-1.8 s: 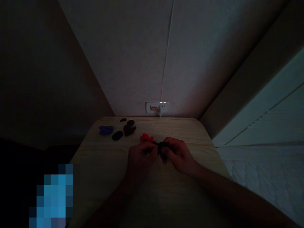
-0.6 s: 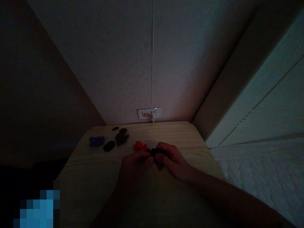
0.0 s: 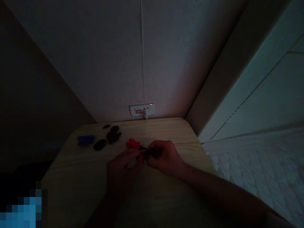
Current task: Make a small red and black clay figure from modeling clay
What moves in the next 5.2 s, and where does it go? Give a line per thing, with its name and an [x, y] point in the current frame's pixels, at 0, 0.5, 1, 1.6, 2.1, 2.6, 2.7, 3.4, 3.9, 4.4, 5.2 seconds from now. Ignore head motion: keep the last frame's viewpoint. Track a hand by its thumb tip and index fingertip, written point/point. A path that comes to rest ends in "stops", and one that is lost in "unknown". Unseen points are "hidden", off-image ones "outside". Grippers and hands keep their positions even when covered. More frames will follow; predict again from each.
black clay lump: [154, 153] [150, 151] [148, 146] [148, 147] [146, 148] [139, 152] [138, 152] [136, 154] [136, 157] [140, 157] [142, 156]
left hand: [142, 156]/[146, 153] [144, 155]/[144, 154] [145, 155]/[143, 156] [144, 154]/[145, 158] [142, 151]/[142, 158] [149, 153]/[148, 153] [147, 151]/[147, 152] [143, 152]/[143, 151] [142, 154]/[143, 157] [145, 152]/[146, 157] [144, 153]/[146, 156]
right hand: [145, 161]/[148, 157] [147, 160]/[146, 160] [145, 157]/[145, 158] [146, 156]/[148, 158] [146, 146]/[148, 147] [143, 151]/[146, 149] [143, 153]/[145, 148] [143, 157]/[144, 154] [142, 162]/[144, 158] [146, 155]/[148, 158] [147, 155]/[149, 158]

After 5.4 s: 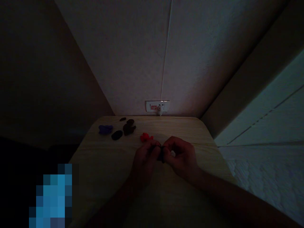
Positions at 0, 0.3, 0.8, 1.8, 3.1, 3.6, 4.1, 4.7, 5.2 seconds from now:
black clay lump: [160, 153] [160, 153] [151, 148] [154, 153] [154, 151] [152, 150] [152, 154] [153, 153] [153, 151]
left hand: [161, 146]/[161, 150] [159, 143]/[159, 146] [154, 146]/[157, 149] [156, 150]/[157, 157] [154, 144]/[154, 155] [154, 148]/[155, 155] [155, 149]/[157, 156] [157, 150]/[157, 154] [157, 146]/[158, 156]
right hand: [162, 150]/[163, 152] [161, 145]/[163, 148] [158, 149]/[159, 156] [159, 153]/[160, 159] [160, 153]/[159, 160] [158, 152]/[159, 156] [159, 150]/[161, 159] stops

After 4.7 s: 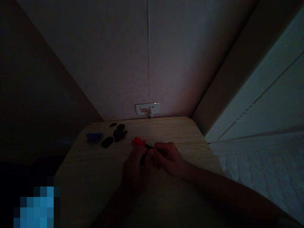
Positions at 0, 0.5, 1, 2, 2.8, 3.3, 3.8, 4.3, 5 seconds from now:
black clay lump: [144, 158] [145, 156] [149, 155] [144, 156] [144, 152] [141, 155] [144, 153] [142, 152] [139, 154]
left hand: [148, 154]/[149, 159] [148, 151]/[149, 160] [147, 149]/[148, 157] [147, 153]/[148, 163] [149, 151]/[147, 155] [149, 152]/[149, 149] [148, 151]/[152, 150] [146, 150]/[149, 150] [150, 149]/[148, 148]
right hand: [148, 153]/[154, 161] [151, 151]/[154, 163] [153, 148]/[153, 162] [151, 154]/[153, 165] [154, 153]/[155, 165] [151, 151]/[154, 162] [153, 147]/[154, 164] [156, 139]/[155, 151] [150, 149]/[151, 150]

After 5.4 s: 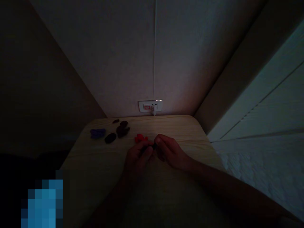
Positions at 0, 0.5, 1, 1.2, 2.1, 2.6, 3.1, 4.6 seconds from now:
left hand: [153, 146]/[154, 147] [154, 145]/[149, 143] [153, 148]/[149, 142] [151, 147]/[147, 141] [151, 148]/[145, 139] [152, 147]/[151, 143] [153, 145]/[152, 149] [151, 148]/[153, 148]
right hand: [155, 138]/[158, 150] [153, 143]/[156, 151] [154, 140]/[160, 148] [154, 143]/[156, 149] [152, 143]/[156, 152] [154, 141]/[158, 152] [154, 140]/[156, 148] [152, 152]/[154, 152]

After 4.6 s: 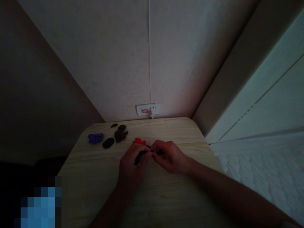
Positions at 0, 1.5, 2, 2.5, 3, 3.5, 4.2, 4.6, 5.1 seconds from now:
black clay lump: [142, 156] [141, 158] [145, 151] [146, 154] [151, 151] [148, 151] [149, 155] [149, 155] [124, 143]
left hand: [150, 153]/[151, 153] [140, 146]/[145, 148] [150, 151]/[150, 143] [151, 154]/[149, 152] [156, 158]/[148, 151] [147, 152]/[143, 147] [153, 159]/[149, 149] [151, 153]/[149, 153] [121, 138]/[119, 138]
right hand: [150, 157]/[152, 157] [150, 158]/[147, 156] [153, 153]/[151, 149] [153, 153]/[147, 150] [152, 148]/[152, 143] [150, 156]/[149, 144] [152, 159]/[147, 155] [149, 162]/[151, 159] [151, 171]/[146, 168]

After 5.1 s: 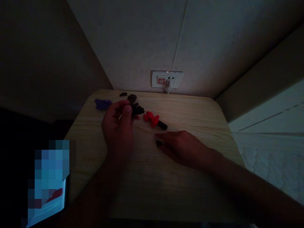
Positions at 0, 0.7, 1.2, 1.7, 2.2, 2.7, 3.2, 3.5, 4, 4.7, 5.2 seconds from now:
black clay lump: [136, 110] [162, 125] [161, 127] [165, 129] [163, 121] [169, 124] [167, 125] [168, 123] [167, 127] [169, 128] [169, 125]
left hand: [132, 103]/[130, 103] [163, 127]/[159, 120] [164, 128]/[159, 121] [169, 133]/[163, 120] [164, 125]/[161, 119] [165, 125]/[164, 119] [162, 125]/[167, 120] [167, 128]/[171, 123] [165, 125]/[167, 132] [167, 129]/[161, 123] [168, 126]/[164, 123]
right hand: [161, 146]/[156, 143] [168, 126]/[167, 122] [166, 134]/[161, 124] [169, 128]/[166, 129] [165, 130]/[165, 121] [167, 129]/[165, 121] [167, 131]/[167, 128] [168, 129]/[166, 124] [167, 132]/[161, 124] [168, 135]/[172, 129] [166, 133]/[168, 128]

